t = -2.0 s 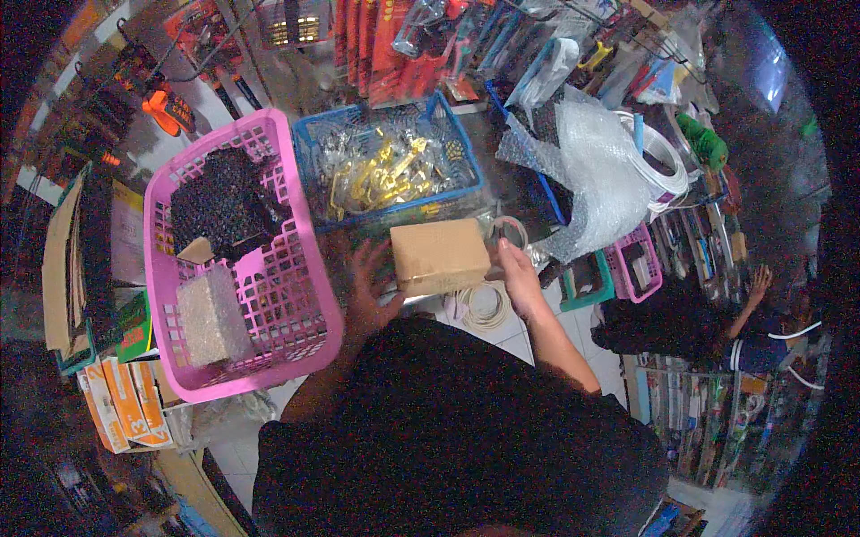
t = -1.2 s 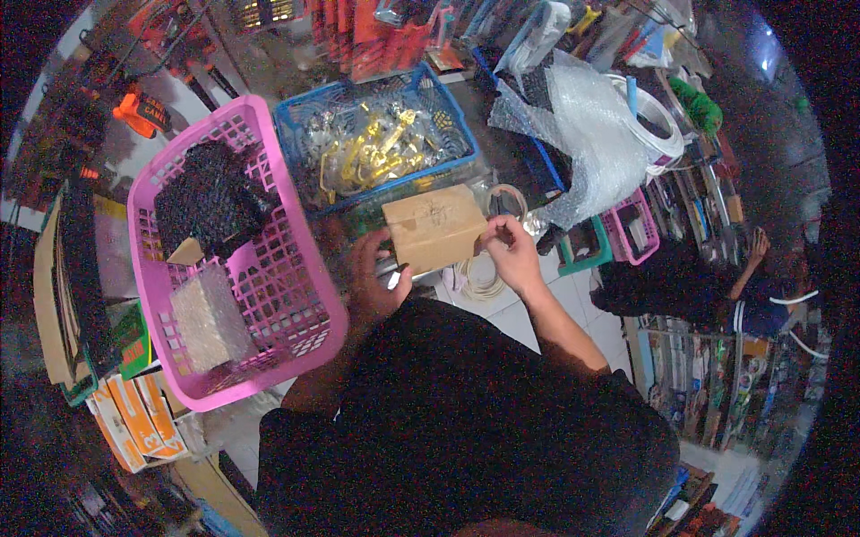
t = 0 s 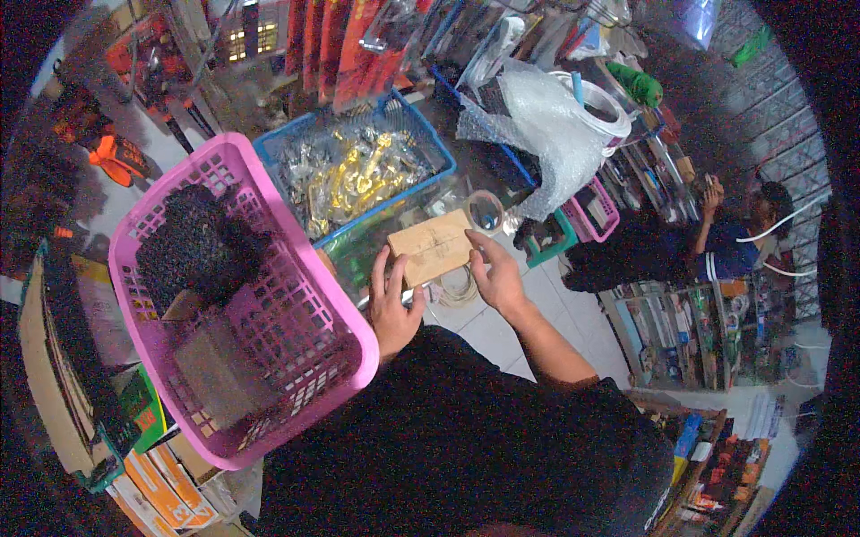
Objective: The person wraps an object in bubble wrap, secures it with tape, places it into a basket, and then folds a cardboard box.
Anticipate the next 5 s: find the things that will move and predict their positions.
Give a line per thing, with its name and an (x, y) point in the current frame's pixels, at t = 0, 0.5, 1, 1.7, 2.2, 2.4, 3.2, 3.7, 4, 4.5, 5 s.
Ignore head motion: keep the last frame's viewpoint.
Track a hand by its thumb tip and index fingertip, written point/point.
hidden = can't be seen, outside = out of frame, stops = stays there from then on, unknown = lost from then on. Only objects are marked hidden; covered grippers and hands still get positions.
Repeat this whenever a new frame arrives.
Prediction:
small brown cardboard box: (431, 247) (444, 232) (443, 226) (444, 227) (435, 227) (437, 228) (429, 230) stops
small clear bubble wrap sheet: (555, 128) (555, 128) (555, 128) (555, 128) (555, 128) (555, 128) (555, 128) (555, 128) (548, 123) (553, 143) (579, 181)
left hand: (415, 290)/(403, 257) (414, 272)/(406, 240) (407, 264)/(395, 233) (407, 267)/(398, 235) (389, 252)/(370, 238) (388, 245)/(377, 242) (359, 266)/(346, 260) (367, 281)/(347, 264) (377, 286)/(365, 270) (442, 240)/(435, 227) (537, 164)/(529, 172)
right hand: (475, 256)/(471, 236) (475, 238)/(472, 218) (467, 235)/(465, 215) (467, 235)/(463, 217) (484, 220)/(489, 199) (469, 217)/(466, 210) (462, 233)/(457, 212) (550, 141)/(557, 124) (543, 149)/(547, 138) (569, 147)/(571, 143) (581, 227)/(588, 219)

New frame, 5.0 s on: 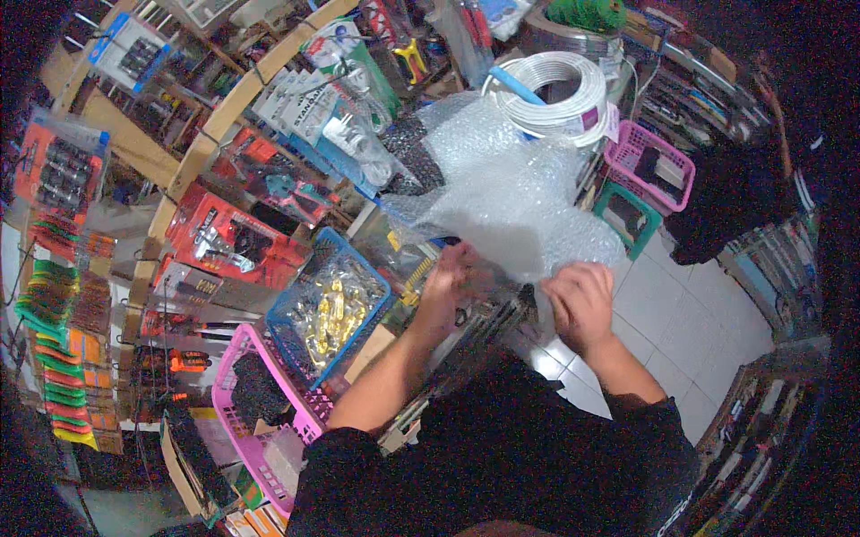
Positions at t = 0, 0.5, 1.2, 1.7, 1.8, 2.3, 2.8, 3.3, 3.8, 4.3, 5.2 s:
small clear bubble wrap sheet: (527, 235) (499, 299) (452, 353) (461, 387) (463, 384) (465, 389) (465, 398) (465, 411) (474, 399) (467, 396) (445, 417)
left hand: (454, 251)/(470, 251) (442, 280)/(455, 275) (414, 380)/(413, 372) (420, 393)/(414, 380) (422, 393)/(417, 380) (425, 400)/(422, 390) (426, 403)/(424, 396) (428, 408)/(428, 402) (441, 399)/(435, 393) (434, 391)/(430, 384) (419, 417)/(420, 388)
right hand: (548, 295)/(548, 285) (499, 369)/(499, 363) (501, 367)/(508, 361) (513, 395)/(516, 390) (512, 392)/(517, 383) (514, 394)/(515, 384) (510, 400)/(511, 392) (507, 408)/(509, 396) (521, 404)/(522, 394) (511, 397)/(513, 384) (484, 408)/(479, 376)

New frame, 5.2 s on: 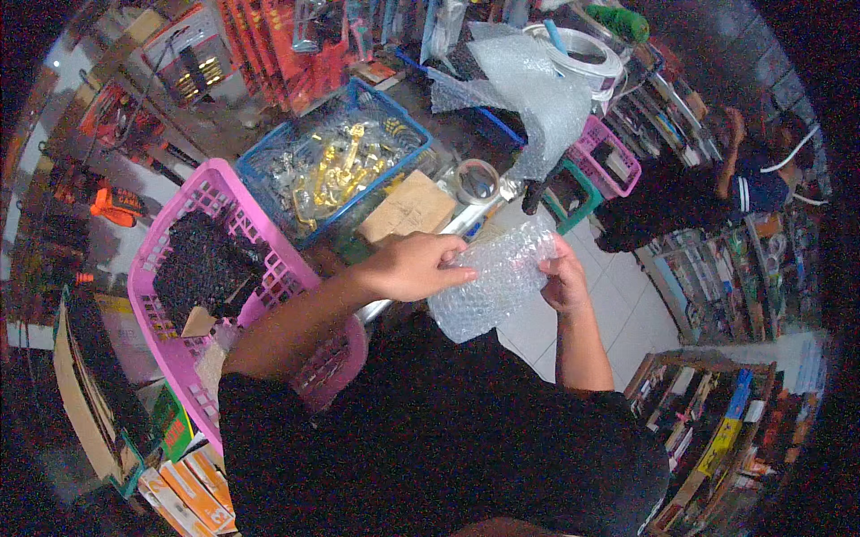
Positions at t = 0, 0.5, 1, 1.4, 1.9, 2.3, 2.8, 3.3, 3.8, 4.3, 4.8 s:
small brown cardboard box: (408, 209) (408, 209) (408, 209) (408, 209) (408, 209) (414, 217) (417, 209) (439, 203) (499, 284) (489, 283) (464, 206)
small clear bubble wrap sheet: (492, 279) (442, 235) (436, 237) (426, 235) (419, 230) (424, 228) (426, 225) (448, 214) (505, 274) (500, 264) (480, 212)
left hand: (471, 273)/(458, 248) (388, 224)/(386, 202) (375, 230)/(379, 213) (369, 227)/(375, 212) (363, 222)/(372, 211) (401, 227)/(378, 215) (435, 241)/(405, 185) (444, 242)/(421, 180) (468, 324)/(500, 247) (473, 294)/(501, 254) (438, 211)/(402, 176)
right hand: (542, 263)/(527, 236) (459, 189)/(462, 192) (445, 190)/(453, 191) (442, 190)/(451, 193) (441, 189)/(451, 190) (438, 190)/(449, 195) (457, 187)/(469, 187) (457, 255)/(429, 283) (508, 235)/(470, 238) (501, 214)/(456, 217) (496, 181)/(461, 178)

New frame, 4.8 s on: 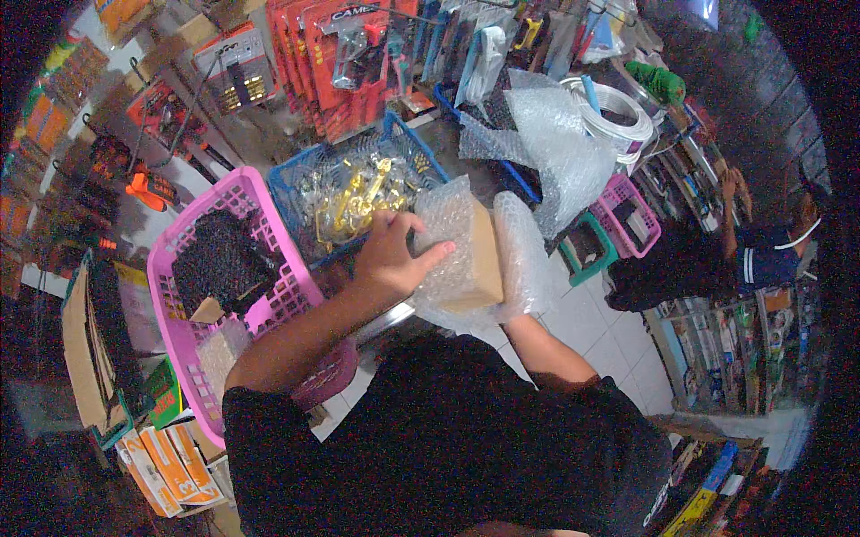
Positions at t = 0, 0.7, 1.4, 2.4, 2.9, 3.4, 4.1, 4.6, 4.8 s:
small brown cardboard box: (465, 258) (441, 243) (431, 249) (438, 244) (432, 242) (438, 242) (428, 242) (430, 250) (433, 242)
small clear bubble wrap sheet: (484, 262) (477, 277) (456, 297) (459, 293) (449, 284) (440, 256) (426, 246) (428, 258) (438, 259)
left hand: (444, 256)/(416, 217) (438, 275)/(420, 228) (422, 287)/(423, 236) (426, 278)/(432, 238) (427, 275)/(432, 266) (425, 283)/(429, 274) (420, 257)/(416, 230) (414, 262)/(415, 233) (426, 269)/(422, 253)
right hand: (504, 234)/(473, 225) (503, 277)/(465, 269) (484, 319)/(480, 309) (479, 300)/(473, 297) (471, 287)/(465, 282) (466, 270)/(454, 270) (444, 242)/(428, 243) (452, 258)/(457, 242) (466, 274)/(485, 260)

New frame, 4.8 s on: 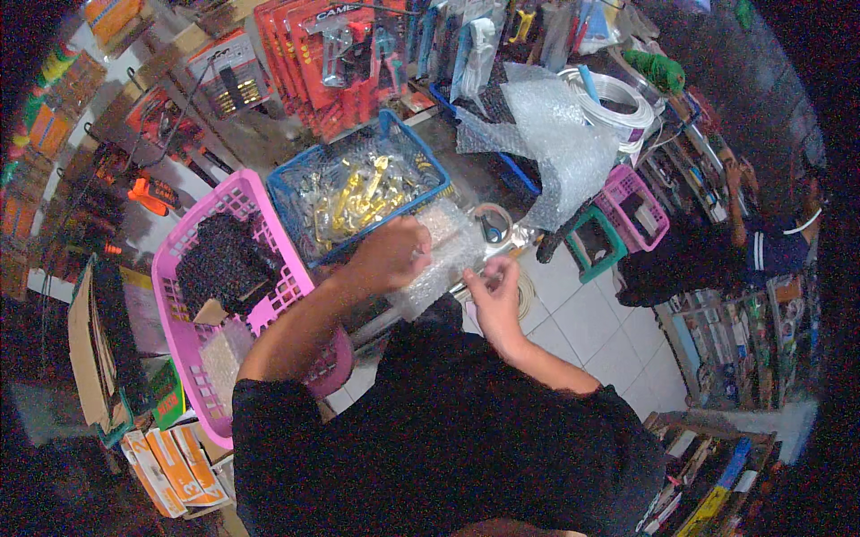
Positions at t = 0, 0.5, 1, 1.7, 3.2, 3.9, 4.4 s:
small brown cardboard box: (430, 236) (438, 238) (431, 247) (431, 246) (429, 247) (439, 254) (432, 251)
small clear bubble wrap sheet: (438, 255) (454, 284) (448, 296) (437, 277) (426, 254) (444, 257) (434, 252)
left hand: (426, 266)/(421, 249) (436, 285)/(431, 257) (420, 275)/(422, 262) (422, 279)/(425, 267) (404, 235)/(400, 217) (407, 269)/(406, 252) (396, 286)/(412, 259)
right hand: (466, 269)/(486, 255) (477, 297)/(472, 291) (487, 309)/(484, 301) (472, 286)/(475, 289) (455, 245)/(444, 246) (465, 266)/(446, 279) (444, 275)/(440, 296)

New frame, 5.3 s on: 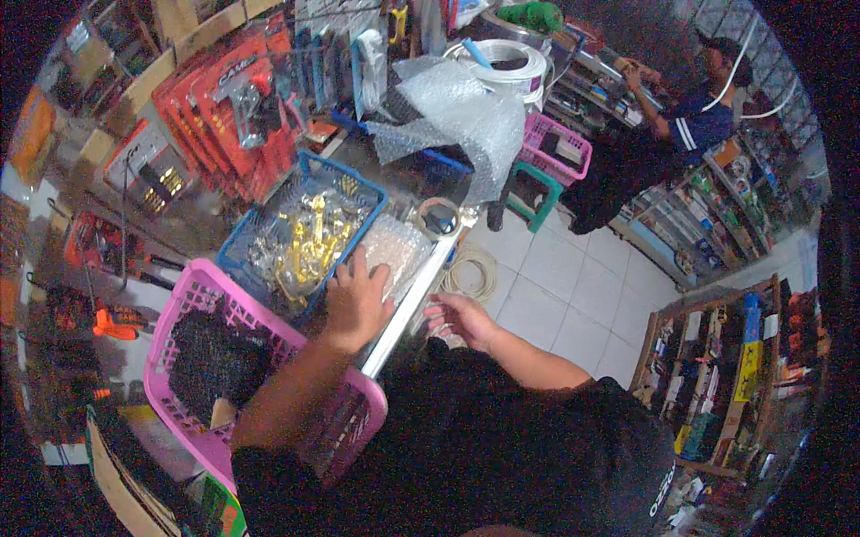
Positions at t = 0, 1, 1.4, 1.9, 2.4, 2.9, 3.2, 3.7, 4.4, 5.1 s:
roll of clear tape: (438, 217) (438, 217) (467, 243) (477, 287) (485, 312) (481, 307) (474, 305) (465, 312) (466, 349) (470, 339)
left hand: (388, 300)/(382, 271) (409, 211)/(402, 203) (438, 227)/(434, 213) (468, 260)/(464, 255) (481, 284)/(480, 279) (472, 285)/(469, 284) (469, 282)/(465, 281) (454, 276)/(452, 271) (461, 289)/(459, 292) (460, 281)/(461, 288)
right hand: (442, 295)/(428, 301) (447, 234)/(447, 225) (473, 264)/(475, 256) (485, 318)/(489, 308) (493, 340)/(497, 329) (491, 339)/(495, 328) (480, 327)/(482, 322) (469, 340)/(474, 339) (502, 291)/(492, 290) (439, 234)/(448, 218)

